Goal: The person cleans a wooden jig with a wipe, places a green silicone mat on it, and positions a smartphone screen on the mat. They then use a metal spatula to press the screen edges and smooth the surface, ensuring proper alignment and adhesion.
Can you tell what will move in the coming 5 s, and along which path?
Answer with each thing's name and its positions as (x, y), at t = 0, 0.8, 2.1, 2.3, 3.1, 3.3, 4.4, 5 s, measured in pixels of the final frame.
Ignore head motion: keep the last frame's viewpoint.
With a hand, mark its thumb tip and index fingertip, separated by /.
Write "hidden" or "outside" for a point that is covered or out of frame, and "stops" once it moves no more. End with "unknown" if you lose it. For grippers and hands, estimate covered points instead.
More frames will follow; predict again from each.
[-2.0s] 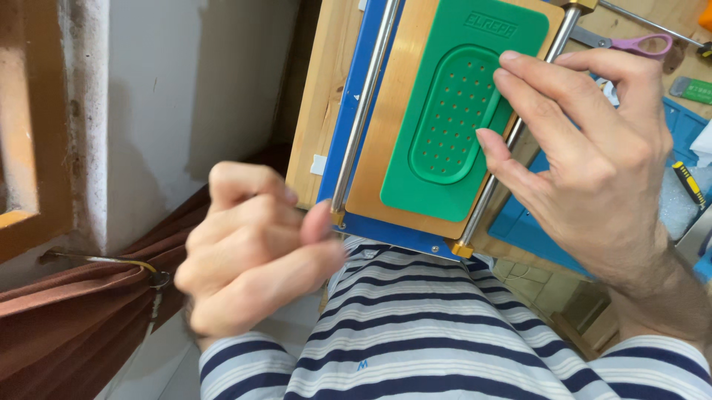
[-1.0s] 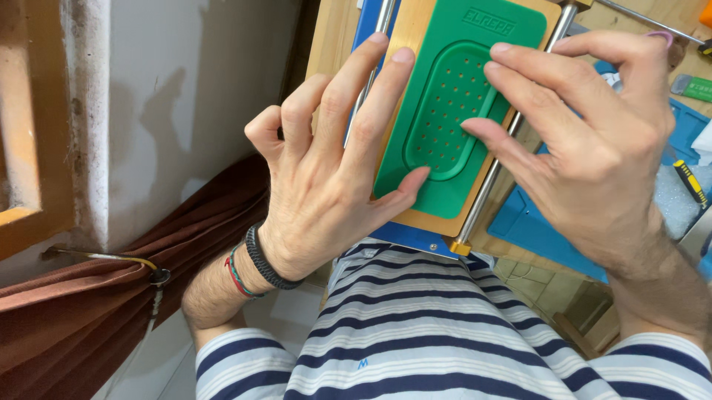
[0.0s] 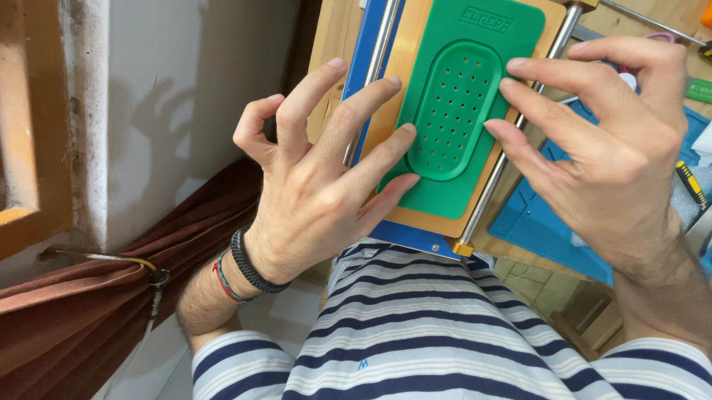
left hand: (415, 157)/(403, 140) (413, 146)/(403, 126) (413, 160)/(392, 124) (411, 172)/(393, 158) (427, 161)/(410, 140) (417, 154)/(410, 139) (402, 143)/(407, 143) (407, 145)/(409, 143)
right hand: (485, 104)/(510, 86) (493, 107)/(518, 87) (522, 103)/(528, 93) (506, 105)/(518, 87) (510, 94)/(520, 75) (501, 96)/(511, 84) (496, 104)/(504, 91) (502, 110)/(511, 97)

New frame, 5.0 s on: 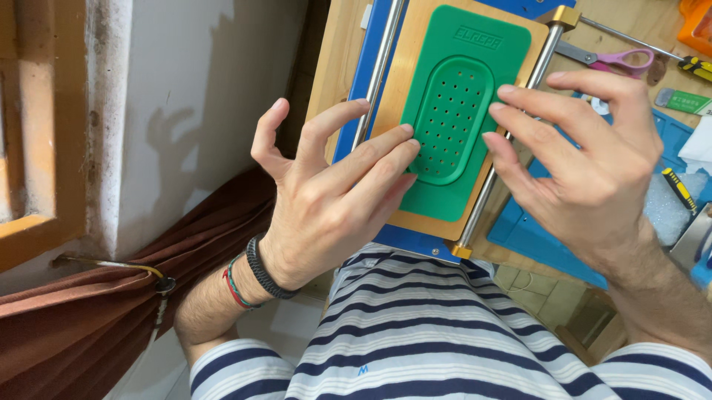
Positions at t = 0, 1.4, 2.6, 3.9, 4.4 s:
smartphone screen panel: hidden outside (688, 305) (456, 119) (446, 122)
left hand: (406, 151)/(408, 149) (554, 339)/(572, 346) (634, 327)/(612, 321) (306, 208)/(315, 197) (359, 208)/(367, 207)
right hand: (493, 119)/(501, 107) (675, 253)/(711, 260) (615, 322)/(627, 313) (485, 61)/(494, 71) (475, 62)/(490, 67)

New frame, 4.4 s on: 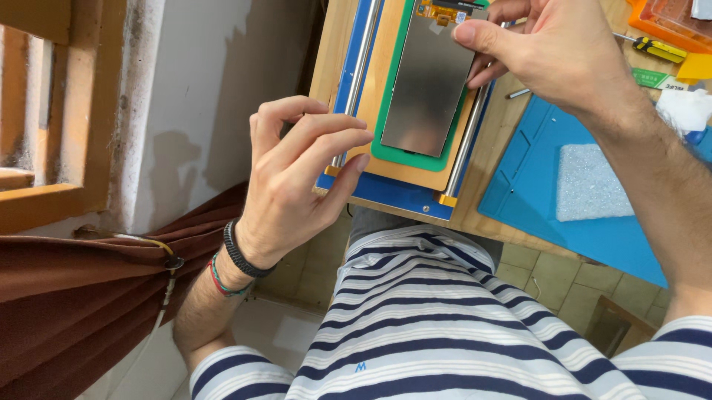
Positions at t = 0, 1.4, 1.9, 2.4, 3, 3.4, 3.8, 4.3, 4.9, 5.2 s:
smartphone screen panel: (432, 76) (428, 82) (425, 87) (430, 81) (428, 79) (426, 78) (425, 79) (422, 86) (420, 92) (420, 96)
left hand: (359, 142)/(366, 138) (370, 143)/(377, 125) (316, 168)/(324, 158) (387, 146)/(385, 99) (396, 140)/(396, 93) (401, 139)/(399, 84) (400, 139)/(402, 83) (395, 140)/(398, 63) (282, 181)/(280, 165) (337, 199)/(312, 167)
right hand: (454, 31)/(468, 36) (498, 58)/(500, 31) (447, 148)/(419, 91) (508, 22)/outside (437, 126)/(431, 88) (431, 142)/(423, 87) (431, 132)/(419, 92) (437, 115)/(417, 97) (446, 106)/(418, 89) (443, 105)/(417, 88)

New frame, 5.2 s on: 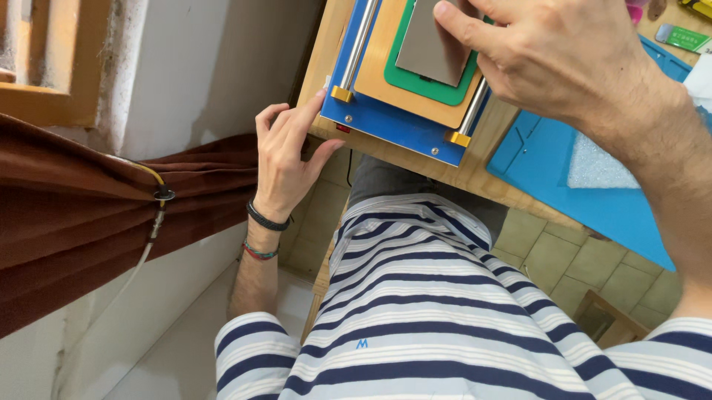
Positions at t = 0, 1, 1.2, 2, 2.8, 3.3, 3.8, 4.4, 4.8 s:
smartphone screen panel: (447, 17) (451, 0) (449, 1) outside stops
left hand: (344, 137)/(321, 97) (314, 140)/(308, 82) (331, 54)/(339, 26) (470, 98)/outside (428, 184)/(435, 51) (438, 163)/(428, 34) (469, 137)/outside (494, 155)/(498, 45) (475, 157)/(451, 63)
right hand: (471, 32)/(446, 7) (471, 32)/(441, 11) (468, 36)/(440, 10) (469, 29)/outside (452, 104)/(439, 64) (465, 96)/(460, 59) (604, 71)/(615, 75) (654, 155)/(655, 160) outside

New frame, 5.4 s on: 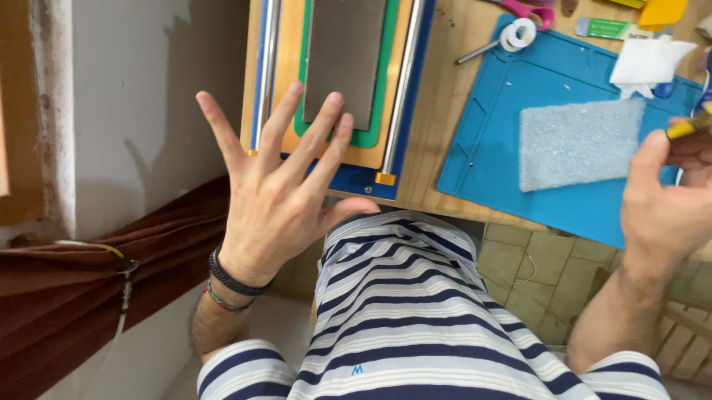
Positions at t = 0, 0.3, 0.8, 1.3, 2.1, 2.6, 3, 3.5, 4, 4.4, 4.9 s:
yellow and black handled metal spatula: (692, 124) (556, 75) (487, 46) (479, 36) (480, 42) (491, 39) (471, 47) (461, 65) (456, 77) (474, 47) (469, 64)
left hand: (388, 212)/(353, 115) (389, 197)/(346, 117) (395, 181)/(337, 145) (388, 172)/(337, 146) (387, 163)/(335, 148) stops
right hand: (658, 138)/(662, 129) (507, 85)/(527, 77) (429, 54)/(451, 51) (421, 49)/(444, 43) (421, 54)/(440, 48) (438, 63)/(457, 55) (413, 68)/(434, 58) (403, 86)/(420, 76) (398, 108)/(414, 93) (414, 68)/(437, 55) (414, 99)/(429, 85)

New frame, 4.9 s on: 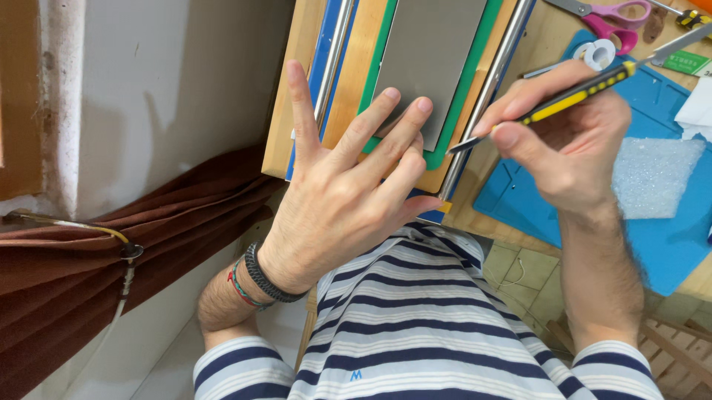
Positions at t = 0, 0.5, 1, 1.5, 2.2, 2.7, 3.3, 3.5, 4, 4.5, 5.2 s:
yellow and black handled metal spatula: (571, 97) (632, 151) outside outside (637, 25) outside outside outside outside outside outside
left hand: (457, 191)/(402, 164) (485, 205)/(462, 165) (606, 230)/(543, 247) (472, 215)/(461, 194) (467, 282)/(443, 145) (484, 273)/(432, 123) (481, 250)/(423, 120) (485, 239)/(424, 121) (484, 241)/(424, 121) (484, 244)/(425, 122) (490, 236)/(427, 124)
right hand: (493, 124)/(512, 109) (550, 171)/(569, 152) outside (644, 152)/(674, 153) (591, 41)/(609, 1) outside outside outside outside outside outside

